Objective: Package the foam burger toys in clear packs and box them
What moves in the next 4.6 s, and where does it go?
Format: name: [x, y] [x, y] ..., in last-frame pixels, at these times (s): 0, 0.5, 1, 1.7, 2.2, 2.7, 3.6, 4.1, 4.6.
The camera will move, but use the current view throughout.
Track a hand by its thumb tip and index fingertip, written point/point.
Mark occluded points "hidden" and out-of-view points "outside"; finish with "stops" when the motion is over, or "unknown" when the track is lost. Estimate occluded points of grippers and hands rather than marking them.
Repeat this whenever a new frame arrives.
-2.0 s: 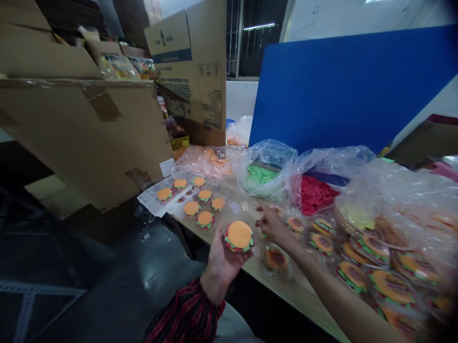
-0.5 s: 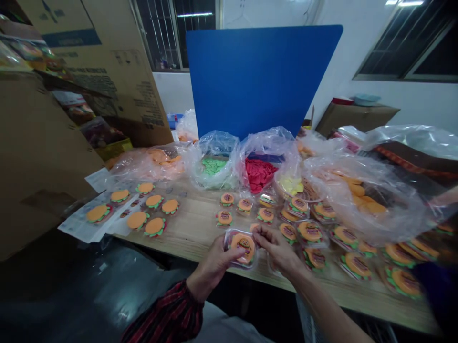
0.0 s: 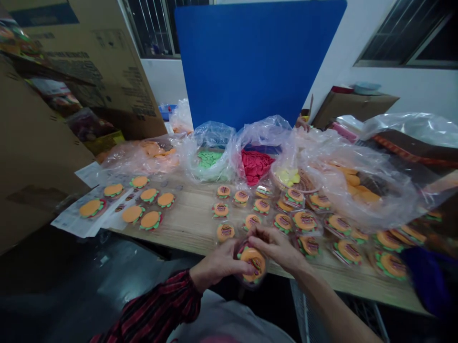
foam burger toy in clear pack: [252, 264] [254, 253] [254, 256] [253, 267] [261, 278] [260, 291] [297, 286] [299, 273] [301, 260]
left hand: [258, 272]/[262, 253] [259, 260]/[260, 244] [261, 266]/[258, 247] [261, 275]/[261, 260] [260, 285]/[262, 273] [261, 294]/[260, 285] [326, 293]/[319, 277] unknown
right hand: [250, 236]/[252, 243] [263, 234]/[267, 243] [260, 236]/[263, 245] [257, 245]/[262, 253] [253, 253]/[256, 258] [258, 260]/[261, 270] [383, 279]/[377, 288] outside unknown

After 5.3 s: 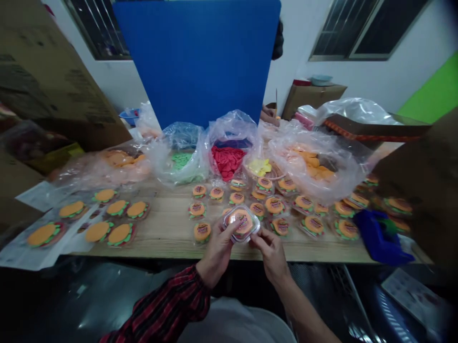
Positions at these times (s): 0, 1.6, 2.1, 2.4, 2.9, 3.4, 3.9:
foam burger toy in clear pack: [240, 223] [177, 198] stops
foam burger toy in clear pack: [137, 210] [137, 210] [136, 212] [140, 206] [141, 205] [138, 227] [137, 231]
left hand: [242, 220]/[242, 214] [147, 231]/[148, 231] [131, 234]/[136, 236] [130, 232]/[139, 234] [136, 226]/[141, 228] [123, 221]/[143, 218] [127, 221]/[149, 218]

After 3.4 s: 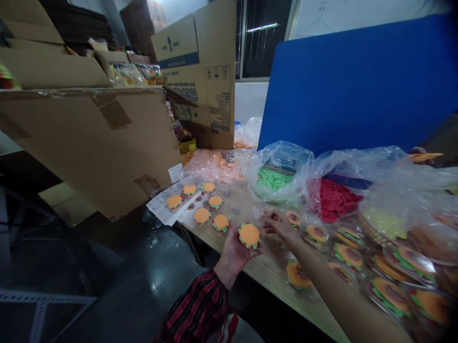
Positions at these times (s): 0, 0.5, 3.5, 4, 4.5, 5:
foam burger toy in clear pack: [249, 235] [257, 243] outside outside outside outside
left hand: [236, 222]/[249, 227] [240, 224]/[259, 231] outside outside outside outside
right hand: [262, 217]/[267, 217] [270, 260]/[263, 230] [410, 337]/outside outside outside outside

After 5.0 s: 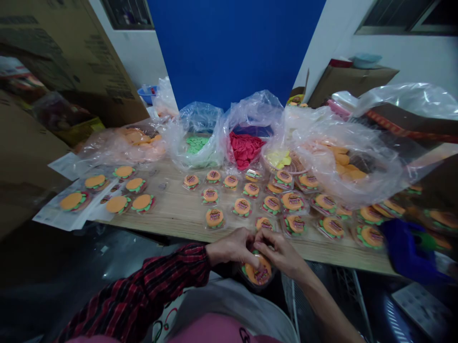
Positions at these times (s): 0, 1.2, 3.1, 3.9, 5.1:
foam burger toy in clear pack: [258, 269] [272, 247] [293, 234] [259, 227] [182, 205]
left hand: [261, 268]/[261, 260] [291, 251]/[291, 240] [307, 228]/[304, 228] [266, 223]/[266, 220] [143, 219]/[146, 219]
right hand: [254, 243]/[258, 250] [298, 247]/[299, 259] [440, 280]/[436, 289] [276, 241]/[274, 242] unknown

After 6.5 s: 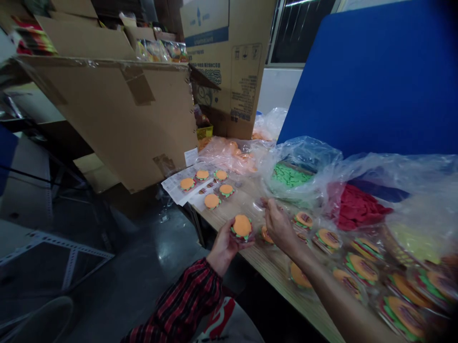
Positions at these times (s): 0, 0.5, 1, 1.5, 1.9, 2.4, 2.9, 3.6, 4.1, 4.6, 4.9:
foam burger toy in clear pack: [242, 228] [248, 226] [254, 224] [258, 230] [265, 236] [266, 238] [272, 254] [280, 248] [347, 295] outside outside
left hand: [236, 218]/[244, 221] [246, 230]/[250, 222] [239, 215]/[252, 217] [256, 222]/[259, 222] [258, 222]/[269, 225] [260, 225]/[269, 226] [273, 242]/[278, 241] [288, 244]/[285, 239] [395, 330]/[384, 300] outside outside
right hand: [268, 213]/[259, 204] [272, 218]/[262, 209] [260, 244]/[247, 236] [272, 225]/[270, 232] [280, 227]/[280, 235] [273, 237]/[273, 232] [287, 243]/[282, 234] [299, 300]/[293, 290] [401, 296]/[388, 301] outside outside

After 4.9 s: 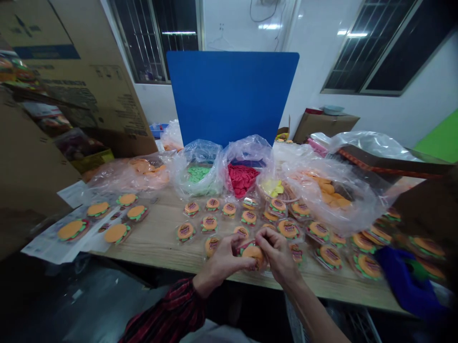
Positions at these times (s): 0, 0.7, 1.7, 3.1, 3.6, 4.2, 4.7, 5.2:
foam burger toy in clear pack: [253, 255] [252, 251] [254, 256] [268, 262] [269, 259] [271, 256] [250, 243] [216, 237]
left hand: [258, 266]/[256, 244] [262, 263]/[258, 245] [261, 273]/[258, 254] [273, 256]/[267, 242] unknown
right hand: [254, 235]/[257, 242] [261, 235]/[263, 244] [255, 249]/[256, 250] [436, 287]/[429, 296] [434, 286]/[438, 298] [453, 318]/[456, 330] [264, 258]/[265, 268] [241, 243]/[242, 251]

